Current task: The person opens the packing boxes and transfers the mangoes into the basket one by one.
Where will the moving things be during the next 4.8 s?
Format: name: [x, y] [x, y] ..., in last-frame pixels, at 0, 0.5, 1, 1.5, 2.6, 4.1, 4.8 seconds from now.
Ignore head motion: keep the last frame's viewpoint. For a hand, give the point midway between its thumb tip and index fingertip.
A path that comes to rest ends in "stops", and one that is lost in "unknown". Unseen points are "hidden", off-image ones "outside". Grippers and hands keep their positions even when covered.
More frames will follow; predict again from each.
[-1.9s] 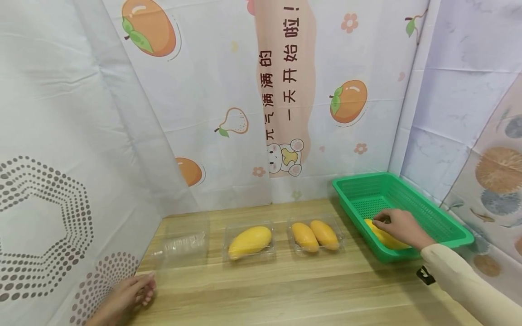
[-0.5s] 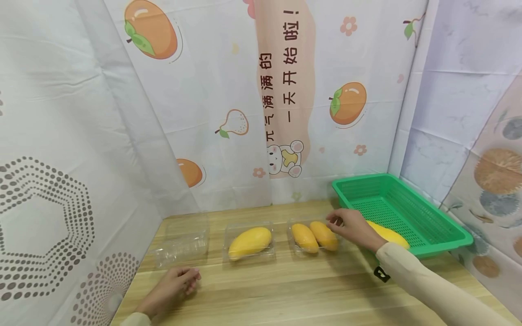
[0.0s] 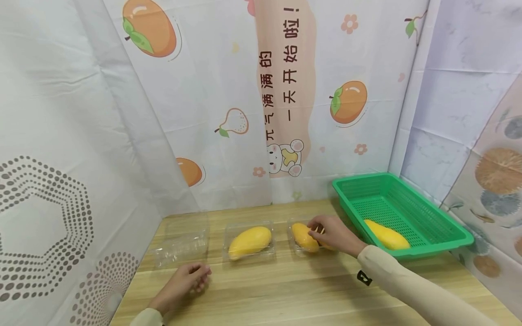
left hand: [206, 274] [212, 271] [217, 270] [220, 268] [224, 265] stops
right hand: [308, 234] [287, 246] [266, 253] [249, 258] [226, 256] [220, 257] [225, 258]

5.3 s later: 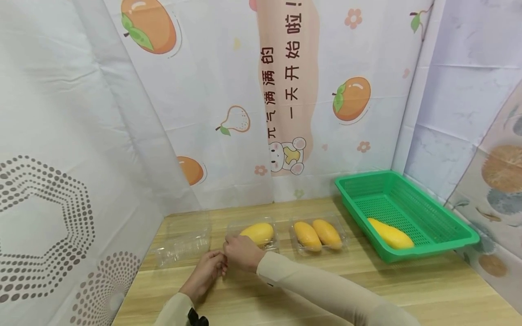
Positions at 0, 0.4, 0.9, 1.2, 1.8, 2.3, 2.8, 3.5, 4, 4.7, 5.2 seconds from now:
right hand: [228, 255] [227, 254] [225, 248] [226, 253] [230, 254] [244, 250] [256, 248] [262, 247] [261, 234] [263, 217] [266, 206]

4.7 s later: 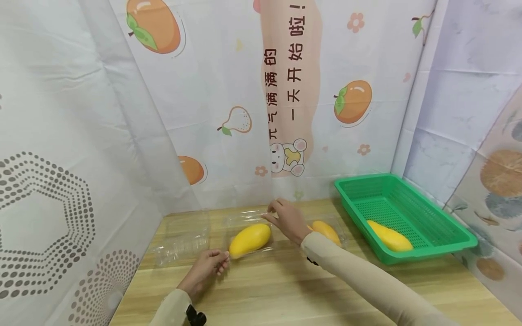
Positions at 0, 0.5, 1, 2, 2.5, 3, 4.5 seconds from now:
right hand: [263, 217] [266, 207] [268, 206] [271, 217] [272, 219] stops

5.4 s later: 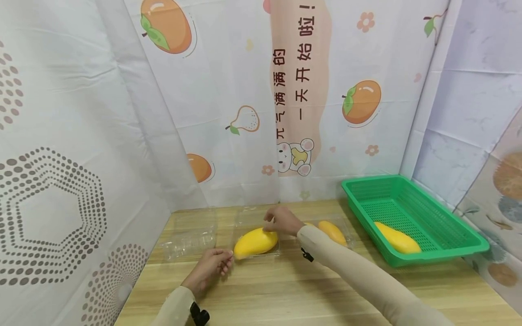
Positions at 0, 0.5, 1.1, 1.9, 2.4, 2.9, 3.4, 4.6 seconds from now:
large yellow mango: [256, 242] [256, 242] [254, 242] [254, 242] [253, 242] [252, 240] [252, 236] [259, 226]
right hand: [262, 228] [259, 240] [260, 243] [256, 245] [256, 246] [256, 244] [256, 239] [264, 230]

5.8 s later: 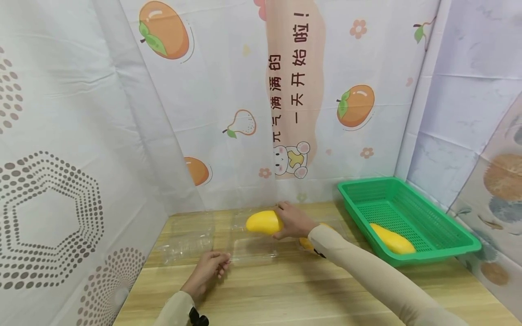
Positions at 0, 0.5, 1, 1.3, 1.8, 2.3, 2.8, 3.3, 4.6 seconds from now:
large yellow mango: [266, 222] [272, 220] [277, 218] [281, 217] [285, 214] [291, 212] [296, 213] [302, 211] [318, 205]
right hand: [270, 226] [277, 225] [282, 223] [286, 223] [291, 221] [297, 218] [302, 220] [307, 219] [323, 214]

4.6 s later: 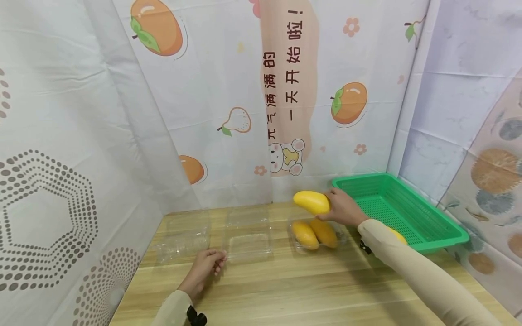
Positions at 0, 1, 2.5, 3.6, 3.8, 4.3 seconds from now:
large yellow mango: [313, 202] [331, 195] [358, 197] [380, 203] [384, 205] [395, 209]
right hand: [318, 210] [337, 204] [365, 211] [389, 219] [393, 221] [405, 225]

